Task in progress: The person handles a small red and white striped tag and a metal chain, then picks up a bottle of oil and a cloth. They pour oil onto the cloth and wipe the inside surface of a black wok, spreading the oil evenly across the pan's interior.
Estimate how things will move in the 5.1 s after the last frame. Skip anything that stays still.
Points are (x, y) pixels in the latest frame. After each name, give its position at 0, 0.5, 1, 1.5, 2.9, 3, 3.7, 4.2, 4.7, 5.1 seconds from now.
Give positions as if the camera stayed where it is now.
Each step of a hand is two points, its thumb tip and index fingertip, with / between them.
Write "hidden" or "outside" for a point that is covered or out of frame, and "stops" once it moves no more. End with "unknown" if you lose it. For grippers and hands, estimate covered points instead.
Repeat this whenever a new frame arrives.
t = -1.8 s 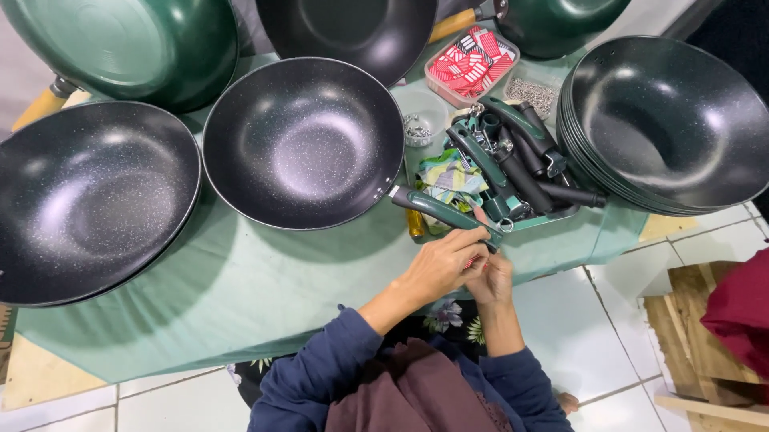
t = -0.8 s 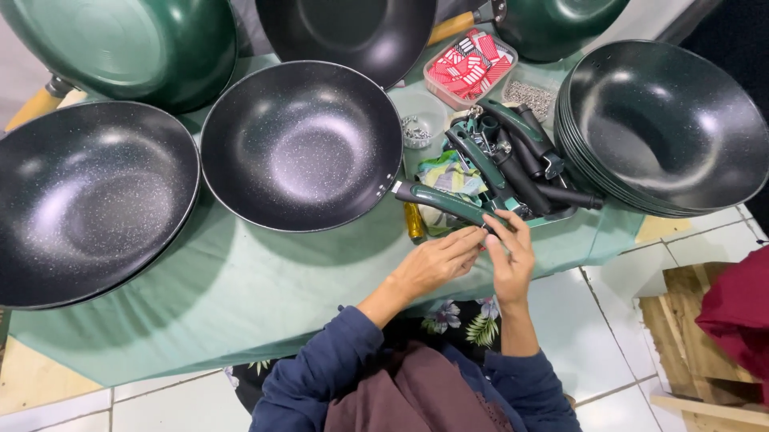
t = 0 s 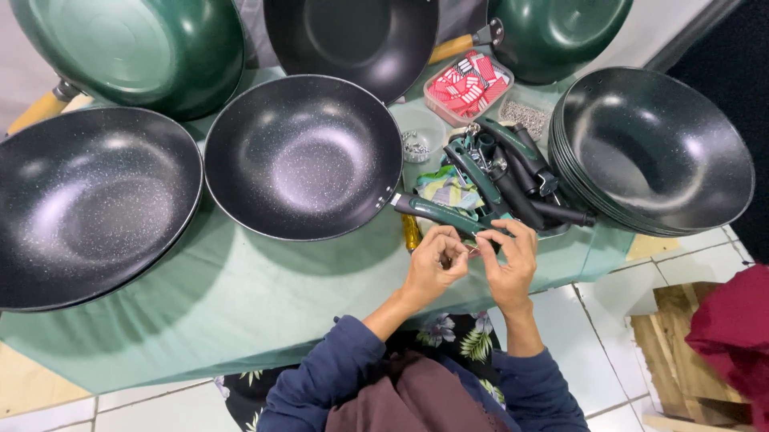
red and white striped tag on a chain: (471, 252) (466, 258) (461, 264) (456, 271) (462, 267) (462, 267) (463, 266) (467, 259) stops
left hand: (464, 252)/(462, 250) (479, 254)/(479, 251) (462, 253)/(467, 244) (460, 249)/(456, 231) (459, 254)/(459, 229) (460, 252)/(459, 226) (465, 246)/(456, 221) stops
right hand: (481, 235)/(481, 235) (487, 249)/(484, 249) (473, 253)/(473, 250) (472, 256)/(470, 254) (467, 248)/(469, 246) (471, 249)/(472, 246) (470, 247)/(474, 245) (471, 245)/(475, 244) stops

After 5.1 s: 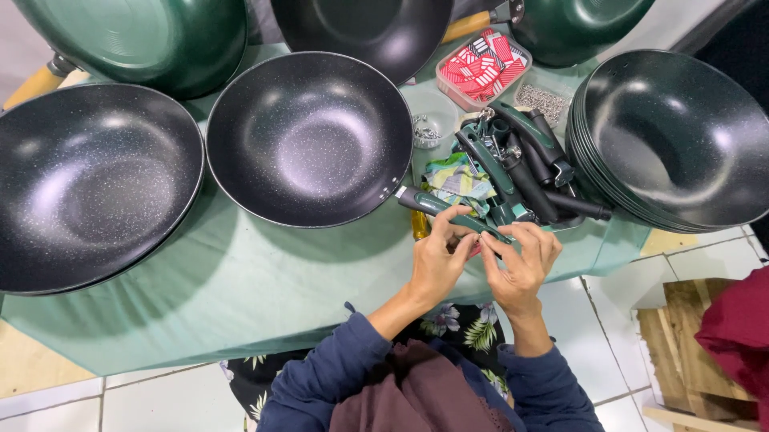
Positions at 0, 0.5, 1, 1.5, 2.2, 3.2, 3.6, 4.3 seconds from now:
black speckled wok with dark green handle: (309, 140) (309, 140) (309, 140) (309, 140) (309, 140) (309, 140) (309, 144) (314, 117)
green and white patterned cloth: (458, 181) (458, 181) (458, 181) (458, 181) (444, 180) (478, 169) (428, 214) (429, 199)
left hand: (473, 236)/(469, 210) (472, 235)/(475, 211) (483, 241)/(497, 241) (473, 231)/(479, 218) (365, 211)/(364, 205) (399, 231)/(403, 242) (305, 199)/(318, 210) (335, 210)/(329, 201)
right hand: (483, 232)/(484, 237) (485, 232)/(485, 240) (494, 235)/(493, 242) (487, 233)/(489, 230) (448, 203)/(440, 191) (488, 187)/(492, 150) (446, 221)/(414, 206) (429, 208)/(419, 180)

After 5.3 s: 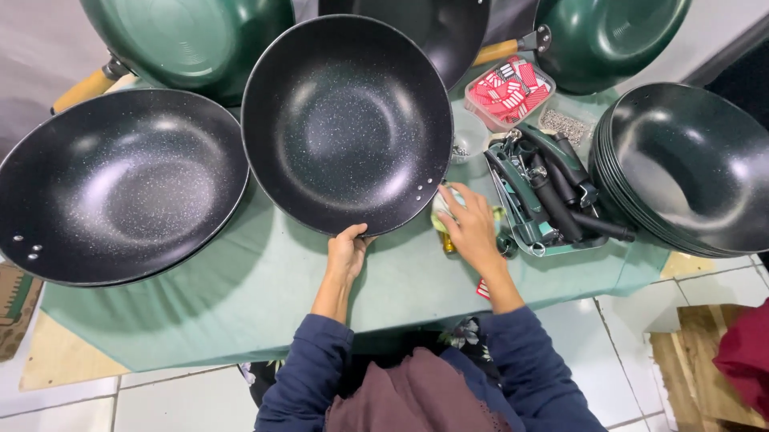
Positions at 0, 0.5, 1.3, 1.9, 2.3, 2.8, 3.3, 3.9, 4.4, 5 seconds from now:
red and white striped tag on a chain: (483, 289) (489, 277) (496, 268) (499, 266) (482, 294) (498, 267) (498, 265) (483, 291) stops
green and white patterned cloth: (449, 211) (451, 210) (452, 209) (452, 211) (478, 232) (452, 216) (453, 216) (462, 224) (470, 227) (469, 224)
right hand: (439, 214)/(439, 188) (437, 208)/(437, 185) (429, 209)/(432, 186) (432, 209)/(436, 189) (465, 237)/(468, 217) (433, 215)/(434, 196) (440, 210)/(440, 193) (453, 219)/(452, 200) (457, 225)/(459, 207) (455, 224)/(458, 205)

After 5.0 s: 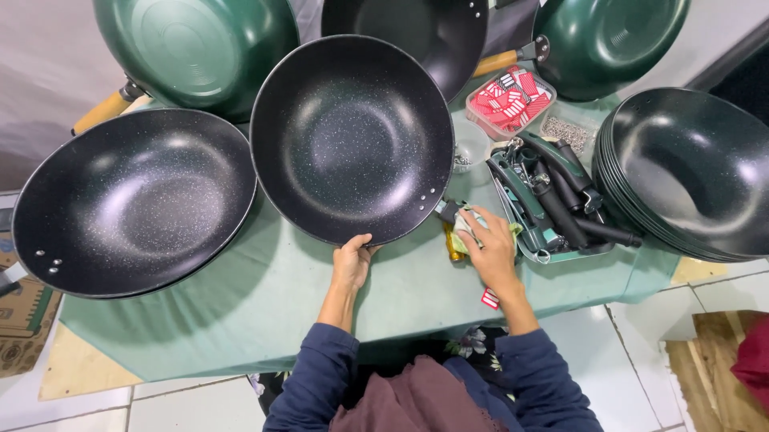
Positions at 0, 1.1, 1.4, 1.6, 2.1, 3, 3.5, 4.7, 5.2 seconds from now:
red and white striped tag on a chain: (490, 298) (503, 271) (489, 299) (488, 297) (492, 297) (491, 298) (487, 300) (502, 276) (489, 298)
green and white patterned cloth: (473, 232) (451, 217) (472, 233) (467, 228) (475, 231) (477, 231) (467, 230) (450, 218) (465, 226)
right hand: (460, 232)/(462, 212) (437, 215)/(436, 196) (461, 234)/(460, 215) (454, 224)/(454, 205) (461, 233)/(463, 212) (461, 231)/(467, 212) (455, 236)/(455, 216) (431, 215)/(438, 195) (452, 222)/(458, 200)

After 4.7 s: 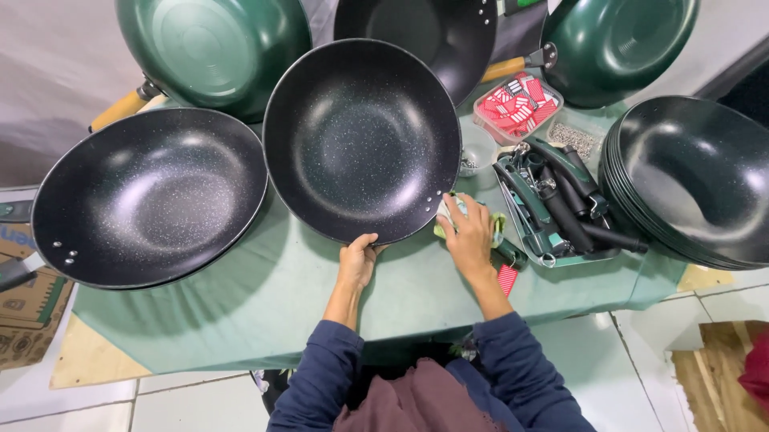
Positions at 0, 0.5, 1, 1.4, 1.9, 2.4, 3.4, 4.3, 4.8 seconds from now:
red and white striped tag on a chain: (507, 278) (494, 300) (495, 300) (492, 299) (495, 297) (494, 300) (492, 301) (509, 278) (490, 305)
green and white patterned cloth: (457, 220) (471, 228) (480, 239) (458, 223) (472, 235) (481, 242) (467, 227) (460, 226) (467, 230)
right hand: (438, 217)/(445, 197) (458, 224)/(464, 203) (472, 235)/(473, 217) (444, 218)/(448, 195) (460, 233)/(463, 207) (470, 242)/(476, 219) (454, 227)/(459, 205) (445, 224)/(452, 202) (454, 226)/(464, 206)

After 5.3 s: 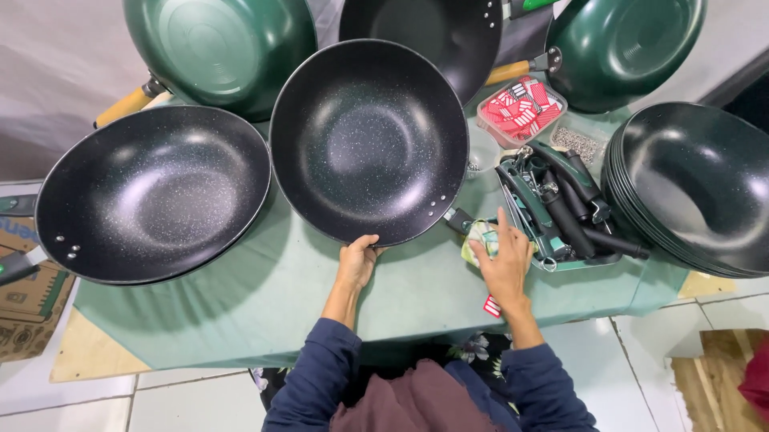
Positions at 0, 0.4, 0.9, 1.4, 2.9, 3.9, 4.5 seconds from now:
black speckled wok with dark green handle: (369, 143) (367, 144) (367, 144) (370, 145) (373, 179) (378, 179) (387, 173)
red and white striped tag on a chain: (493, 306) (491, 305) (491, 307) (493, 307) hidden (291, 344) (264, 316)
green and white patterned cloth: (484, 241) (460, 228) (468, 234) (480, 243) (428, 207) (404, 238) (397, 248)
left hand: (379, 239)/(373, 225) (379, 240)/(372, 227) (379, 239)/(372, 227) (378, 239)/(374, 229) (359, 268)/(381, 265) (327, 264)/(329, 250) (354, 250)/(342, 237)
right hand: (470, 243)/(500, 211) (448, 219)/(453, 203) (456, 228)/(457, 211) (467, 243)/(466, 227) (438, 198)/(438, 176) (389, 237)/(383, 229) (391, 253)/(380, 242)

